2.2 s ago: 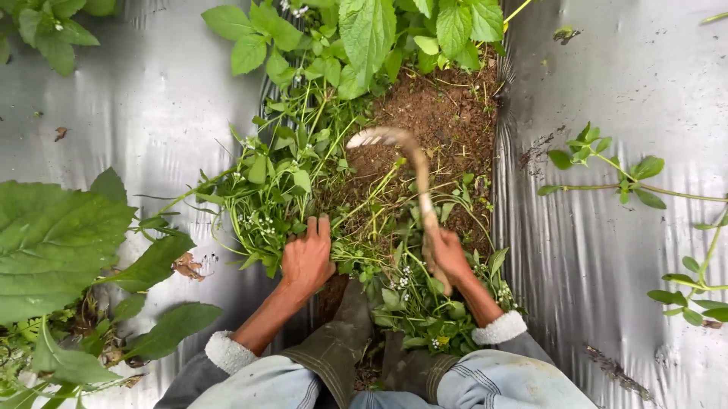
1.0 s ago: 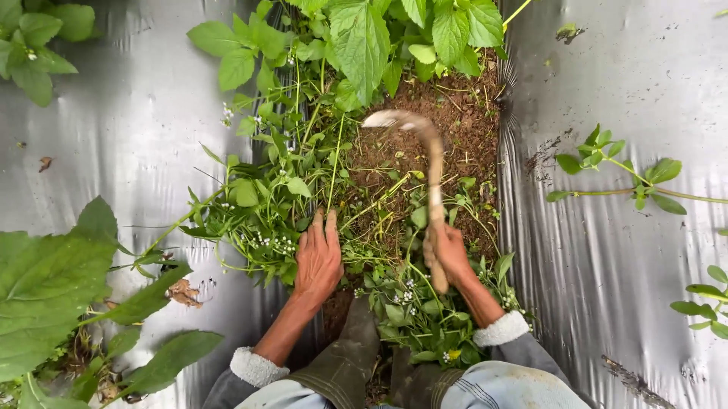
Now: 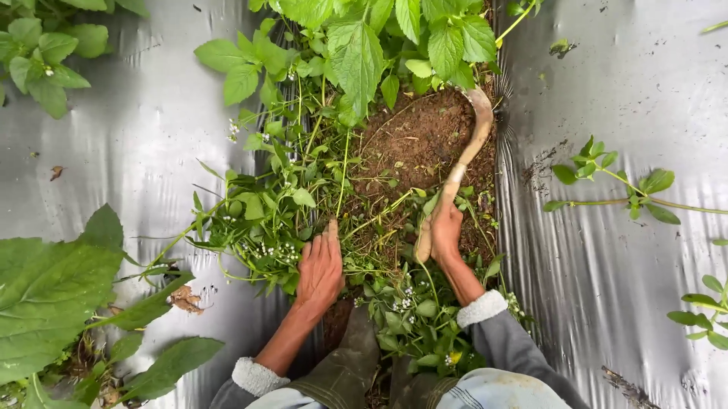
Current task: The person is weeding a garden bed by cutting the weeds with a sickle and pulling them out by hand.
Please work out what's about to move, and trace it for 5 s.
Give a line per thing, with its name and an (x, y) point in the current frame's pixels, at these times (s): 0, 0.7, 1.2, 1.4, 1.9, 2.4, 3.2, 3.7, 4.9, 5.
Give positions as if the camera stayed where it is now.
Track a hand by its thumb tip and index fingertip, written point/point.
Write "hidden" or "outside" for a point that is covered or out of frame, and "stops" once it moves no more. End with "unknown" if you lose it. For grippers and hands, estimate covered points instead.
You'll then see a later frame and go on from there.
sickle with wooden handle: (460, 168) (413, 183) (437, 173) (413, 209) (427, 165) (404, 207) (425, 218) (440, 186) (414, 233) (428, 210)
bunch of weeds with small white flowers: (267, 225) (266, 227) (269, 228) (269, 226) (273, 229) (270, 230) (271, 231) (269, 227) (276, 249) (276, 250)
left hand: (333, 264)/(331, 226) (331, 265)/(334, 227) (336, 263)/(339, 227) (343, 273)/(342, 232) (337, 261)/(341, 239) (335, 264)/(338, 243) (335, 254)/(341, 231) (338, 253)/(344, 231) (349, 268)/(355, 250) (349, 271)/(355, 252)
right hand: (448, 194)/(432, 210) (418, 209)/(415, 232) (432, 196)/(424, 217) (421, 229)/(422, 252) (422, 190)/(414, 211) (419, 234)/(412, 249) (435, 243)/(433, 267) (440, 215)/(424, 234) (424, 265)/(430, 285) (432, 238)/(430, 263)

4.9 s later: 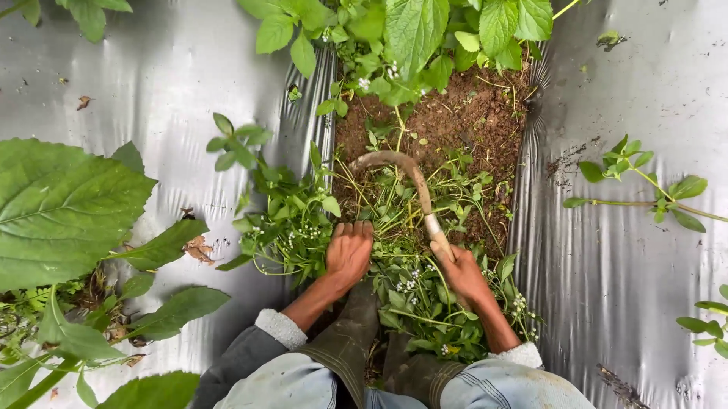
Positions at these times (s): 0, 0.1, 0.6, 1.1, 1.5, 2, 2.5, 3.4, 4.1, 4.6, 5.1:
sickle with wooden handle: (429, 217) (446, 196) (415, 204) (432, 187) (494, 194) (436, 220) (457, 189) (531, 235) (562, 224) (549, 221) (567, 232)
bunch of weeds with small white flowers: (287, 216) (287, 217) (263, 231) (265, 226) (294, 214) (296, 211) (296, 215) (338, 151) (377, 136) (378, 134) (446, 192)
left hand: (357, 244)/(365, 227) (356, 247)/(365, 230) (339, 253)/(339, 236) (352, 248)/(356, 234) (374, 253)/(383, 244) (373, 250)/(381, 243) (368, 249)/(382, 238) (379, 241)/(405, 201) (449, 212)/(483, 157) (449, 211)/(467, 180) (437, 261)/(440, 262)
right hand: (435, 250)/(437, 271) (446, 224)/(440, 249) (421, 230)/(425, 253) (432, 213)/(427, 238) (485, 222)/(472, 241) (441, 250)/(444, 272) (455, 212)/(449, 236) (515, 264)/(505, 290) (539, 254)/(521, 276) (526, 249)/(513, 270) (538, 262)/(517, 274)

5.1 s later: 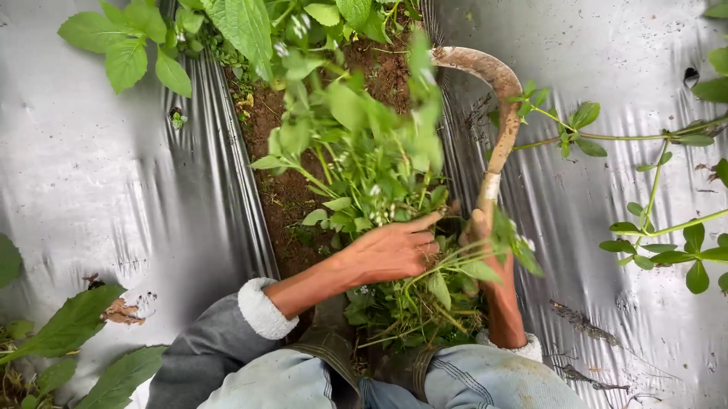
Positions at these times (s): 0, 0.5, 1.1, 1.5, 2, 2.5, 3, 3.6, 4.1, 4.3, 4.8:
sickle with wooden handle: (493, 177) (489, 179) (446, 188) (447, 192) (477, 127) (481, 77) (487, 29) outside outside (412, 2) (426, 12)
bunch of weeds with small white flowers: (370, 170) (384, 186) (416, 204) (419, 212) (396, 93) stops
bunch of tall broad-leaved weeds: (239, 28) (239, 28) (239, 28) (239, 28) (239, 28) (239, 28) (239, 28) (239, 28) (239, 28) outside outside
left hand: (380, 241)/(385, 240) (366, 253)/(393, 205) (419, 251)/(396, 200) (425, 237)/(396, 218) (388, 213)/(378, 211) (401, 155)/(410, 115) (381, 142)/(358, 149) (379, 106)/(408, 70) outside outside outside
right hand: (473, 214)/(460, 230) (471, 233)/(465, 245) (432, 245)/(449, 248) (431, 239)/(454, 244) (471, 181)/(480, 181) (453, 127)/(469, 140) (444, 61)/(448, 89) (451, 20)/(439, 34) (403, 31)/(409, 32) (395, 57)/(405, 61) (404, 66)/(409, 79)

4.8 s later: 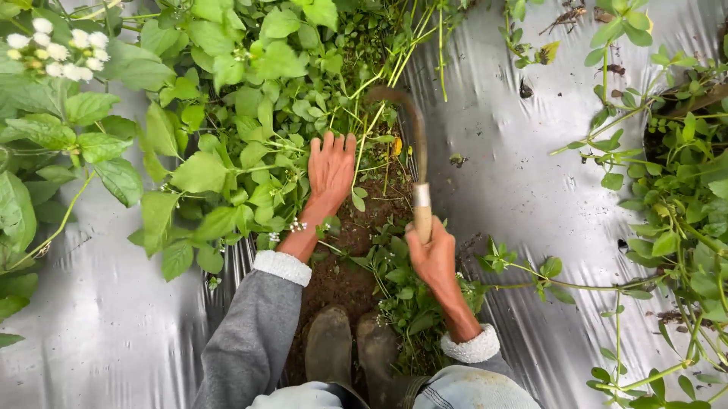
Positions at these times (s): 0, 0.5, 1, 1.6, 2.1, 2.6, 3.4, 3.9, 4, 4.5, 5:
sickle with wooden handle: (421, 189) (411, 202) (396, 201) (382, 215) (371, 238) (348, 221) (346, 246) (355, 210) (340, 203) (335, 222) (401, 216)
bunch of tall broad-leaved weeds: (245, 187) (243, 210) (247, 215) (240, 210) (213, 231) (202, 245) (189, 239) (177, 245) (179, 232) (198, 229) (266, 244)
left hand: (346, 153)/(350, 139) (333, 178)/(339, 162) (364, 223)/(340, 168) (331, 173)/(331, 168) (300, 238)/(301, 239) (279, 245)/(279, 217) (271, 233)/(272, 227) (277, 260)/(273, 252) (263, 238)/(253, 222) (249, 225)/(249, 227) (314, 258)/(292, 247)
right hand: (407, 229)/(411, 235) (393, 238)/(392, 244) (385, 239)/(387, 244) (379, 253)/(379, 256) (367, 279)/(371, 280) (349, 265)/(350, 266) (361, 287)/(364, 290) (352, 252)/(357, 256) (341, 245)/(344, 248) (355, 264)/(355, 258) (410, 262)/(411, 262)

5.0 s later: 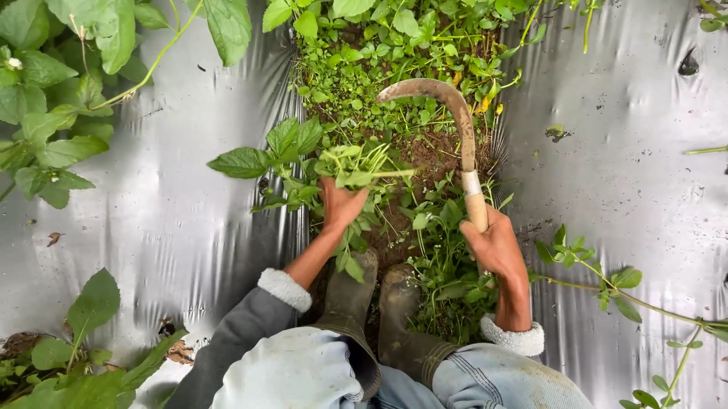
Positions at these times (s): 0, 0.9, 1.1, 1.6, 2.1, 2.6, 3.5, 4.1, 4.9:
sickle with wooden handle: (470, 176) (419, 184) (436, 209) (453, 215) (462, 222) (453, 228) (441, 201) (495, 214) (509, 169)
bunch of tall broad-leaved weeds: (318, 168) (315, 176) (322, 179) (335, 149) (331, 97) (320, 76) (316, 88) (387, 168) (383, 130)
left hand: (364, 195)/(345, 178) (353, 202)/(337, 182) (366, 200)/(347, 165) (384, 151)/(350, 124) (355, 98)/(335, 79) (336, 70)/(321, 61) (328, 65)/(336, 94) (432, 162)/(436, 175) (427, 124)/(432, 108)
right hand: (464, 227)/(465, 227) (427, 231)/(432, 229) (450, 254)/(450, 248) (454, 264)/(462, 263) (450, 259)/(460, 264) (460, 266)/(465, 267) (418, 228)/(418, 230) (459, 233)/(457, 244) (492, 193)/(475, 207)

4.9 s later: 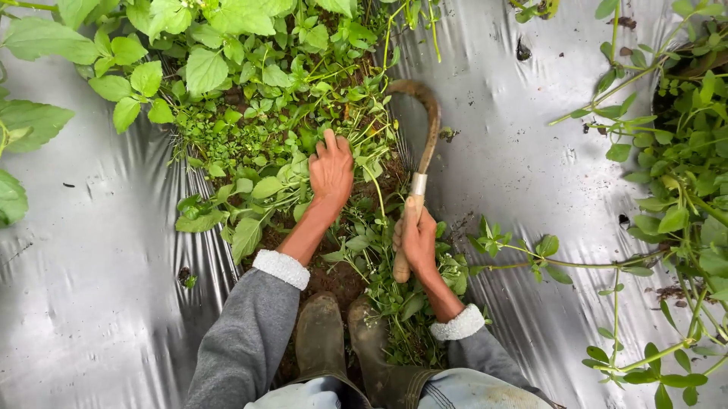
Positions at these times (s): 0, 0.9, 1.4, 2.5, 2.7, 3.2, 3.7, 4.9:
sickle with wooden handle: (420, 178) (403, 203) (430, 212) (433, 195) (421, 206) (414, 173) (392, 194) (406, 213)
bunch of tall broad-leaved weeds: (296, 176) (284, 179) (281, 188) (312, 203) (282, 202) (289, 223) stops
left hand: (335, 157)/(334, 142) (291, 183)/(298, 168) (299, 194)/(293, 165) (358, 201)/(376, 188) (321, 199)/(327, 196) (318, 231)/(318, 217) (325, 231)/(325, 216) (324, 225)/(323, 209)
right hand: (412, 205)/(403, 223) (400, 221)/(389, 241) (413, 231)/(401, 251) (428, 229)/(410, 234) (412, 233)/(402, 241) (396, 204)/(391, 220) (389, 216)/(382, 230) (391, 245)/(385, 254)

